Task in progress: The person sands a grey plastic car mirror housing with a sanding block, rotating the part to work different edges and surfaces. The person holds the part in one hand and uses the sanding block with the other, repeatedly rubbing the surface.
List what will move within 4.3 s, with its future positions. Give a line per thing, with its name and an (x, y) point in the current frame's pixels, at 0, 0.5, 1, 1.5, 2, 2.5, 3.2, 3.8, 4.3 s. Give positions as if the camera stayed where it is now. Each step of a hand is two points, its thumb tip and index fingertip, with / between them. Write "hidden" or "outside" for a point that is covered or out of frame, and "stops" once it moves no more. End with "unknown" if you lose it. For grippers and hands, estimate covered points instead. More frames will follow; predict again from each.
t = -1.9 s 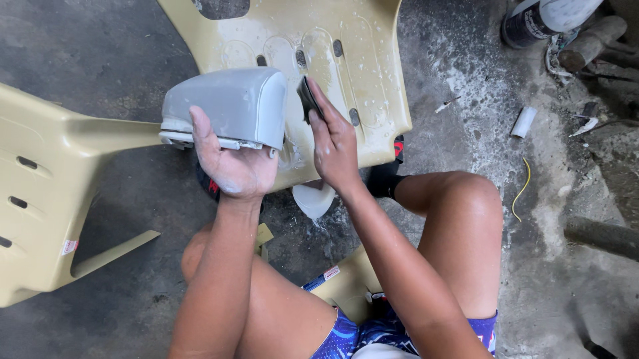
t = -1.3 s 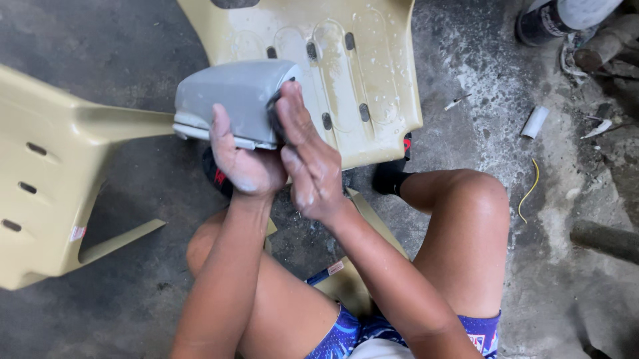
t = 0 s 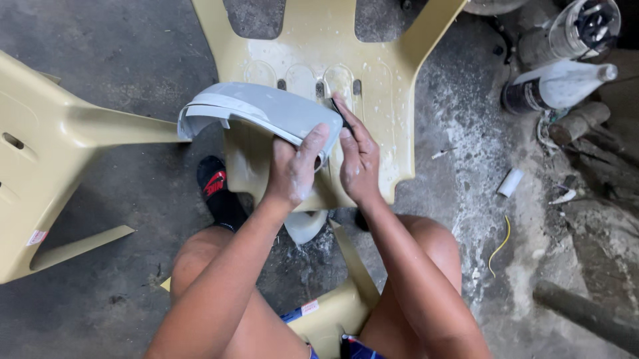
grey plastic car mirror housing: (260, 114) (239, 111) (220, 119) (218, 127) (306, 154) (300, 125) (295, 127) (294, 121) (293, 118)
black sanding block: (340, 117) (307, 117) (268, 131) (334, 104) (365, 92) (364, 90) (365, 107) (358, 100) (357, 104)
left hand: (324, 120)/(329, 119) (281, 102)/(292, 94) (217, 120)/(239, 93) (201, 160)/(220, 133) (254, 119)/(294, 117) (318, 168)/(320, 127) (303, 134)/(305, 109) (301, 133)/(300, 107) (300, 129)/(302, 106)
right hand: (342, 113)/(333, 77) (327, 137)/(314, 100) (297, 156)/(272, 130) (332, 100)/(341, 63) (360, 91)/(367, 59) (349, 82)/(370, 60) (362, 103)/(374, 65) (361, 105)/(359, 76) (354, 116)/(362, 80)

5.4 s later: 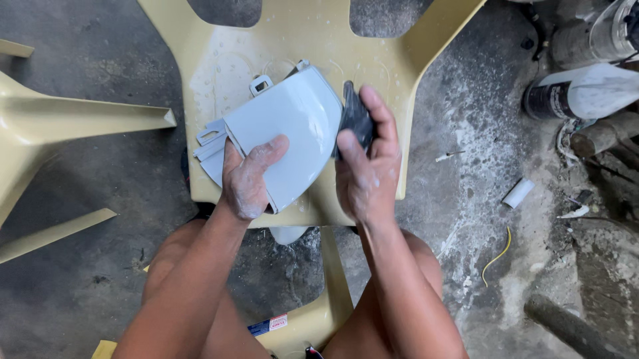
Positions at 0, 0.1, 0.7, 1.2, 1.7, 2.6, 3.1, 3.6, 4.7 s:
grey plastic car mirror housing: (276, 130) (277, 130) (277, 131) (277, 130) (278, 133) (276, 134) (279, 141) (280, 147) (278, 150)
black sanding block: (355, 122) (355, 127) (355, 128) (354, 130) (358, 133) (354, 133) (356, 146) (357, 133) (358, 145)
left hand: (280, 142)/(286, 113) (279, 141)/(283, 110) (283, 144)/(286, 113) (284, 144)/(291, 117) (280, 147)/(283, 117) (277, 146)/(283, 116) (272, 142)/(288, 109) (273, 139)/(295, 112) (261, 143)/(291, 117)
right hand: (347, 130)/(370, 86) (345, 137)/(365, 96) (349, 127)/(362, 100) (352, 128)/(368, 99) (349, 131)/(366, 103) (347, 135)/(359, 105) (331, 150)/(353, 121) (347, 141)/(367, 103) (344, 155)/(356, 112)

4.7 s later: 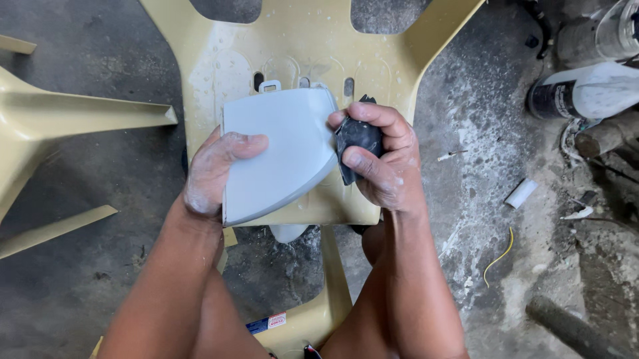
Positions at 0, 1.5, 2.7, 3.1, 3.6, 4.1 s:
grey plastic car mirror housing: (278, 148) (272, 163) (295, 146) (289, 117) (287, 94) (298, 82)
black sanding block: (358, 143) (348, 164) (360, 100) (379, 103) (366, 112) (392, 89)
left hand: (260, 140)/(292, 114) (258, 160)/(285, 123) (228, 126)/(299, 112) (257, 145)/(279, 112) (316, 139)/(322, 126) (342, 130)/(348, 114)
right hand: (345, 153)/(357, 109) (333, 187)/(342, 151) (345, 109)/(385, 63) (376, 101)/(383, 84) (340, 135)/(361, 97) (374, 112)/(378, 85)

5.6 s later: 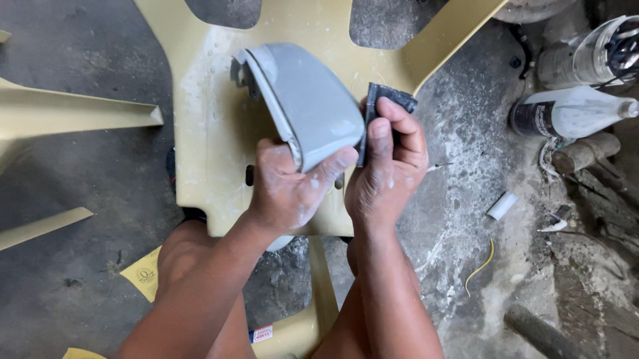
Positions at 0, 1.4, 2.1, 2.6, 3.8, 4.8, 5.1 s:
grey plastic car mirror housing: (302, 103) (291, 104) (296, 102) (298, 99) (290, 92) (296, 96) (301, 96)
black sanding block: (384, 118) (371, 118) (376, 126) (380, 106) (367, 118) (367, 115) (377, 114)
left hand: (347, 154)/(349, 139) (322, 152)/(328, 141) (337, 153)/(341, 141) (347, 154)/(347, 137) (340, 150)/(339, 142) (339, 162)/(338, 145) (357, 181)/(344, 146)
right hand: (377, 131)/(379, 118) (361, 133)/(371, 111) (349, 145)/(369, 116) (377, 123)/(380, 102) (343, 136)/(360, 109) (347, 147)/(365, 112) (351, 141)/(376, 107)

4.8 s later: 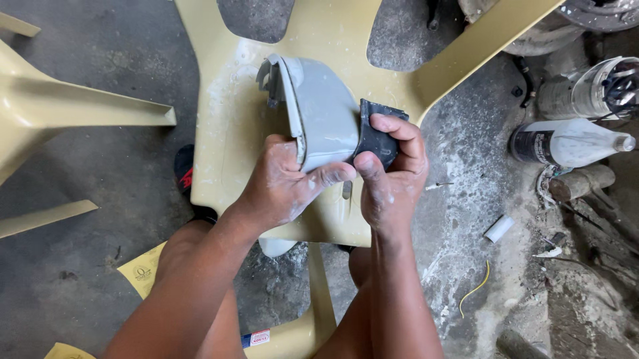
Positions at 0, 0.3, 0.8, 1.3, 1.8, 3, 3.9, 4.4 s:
grey plastic car mirror housing: (315, 110) (319, 110) (318, 108) (306, 95) (284, 94) (285, 86) (282, 110) (281, 114)
black sanding block: (379, 133) (390, 132) (376, 152) (362, 146) (352, 151) (342, 144) (378, 138) (373, 120)
left hand: (351, 174)/(350, 159) (365, 193)/(355, 160) (354, 197)/(354, 181) (347, 187)/(341, 175) (330, 193)/(316, 183) (336, 182)/(326, 174) (332, 181)/(336, 154) (345, 171)/(343, 150)
right hand: (359, 161)/(377, 129) (364, 156)/(388, 125) (352, 187)/(361, 150) (347, 180)/(357, 147) (330, 187)/(341, 152) (330, 178)/(337, 137) (376, 156)/(381, 113) (363, 153)/(355, 110)

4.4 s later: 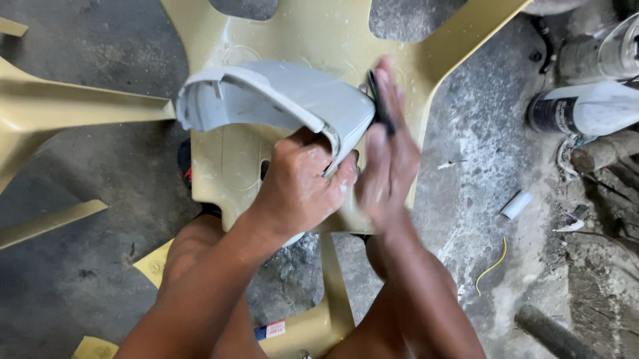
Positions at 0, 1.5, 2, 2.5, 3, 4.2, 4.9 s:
grey plastic car mirror housing: (280, 102) (251, 102) (253, 102) (249, 109) (244, 107) (229, 104) (225, 111)
black sanding block: (380, 102) (332, 147) (321, 150) (332, 144) (323, 148) (409, 114) (299, 142)
left hand: (353, 159)/(349, 136) (331, 164)/(337, 144) (340, 163)/(344, 139) (334, 166)/(340, 145) (325, 167)/(326, 154) (315, 148)/(314, 134) (300, 165)/(319, 134)
right hand: (371, 140)/(360, 92) (345, 156)/(351, 94) (352, 162)/(361, 98) (350, 165)/(353, 109) (339, 159)/(343, 97) (404, 130)/(409, 94) (329, 155)/(327, 111)

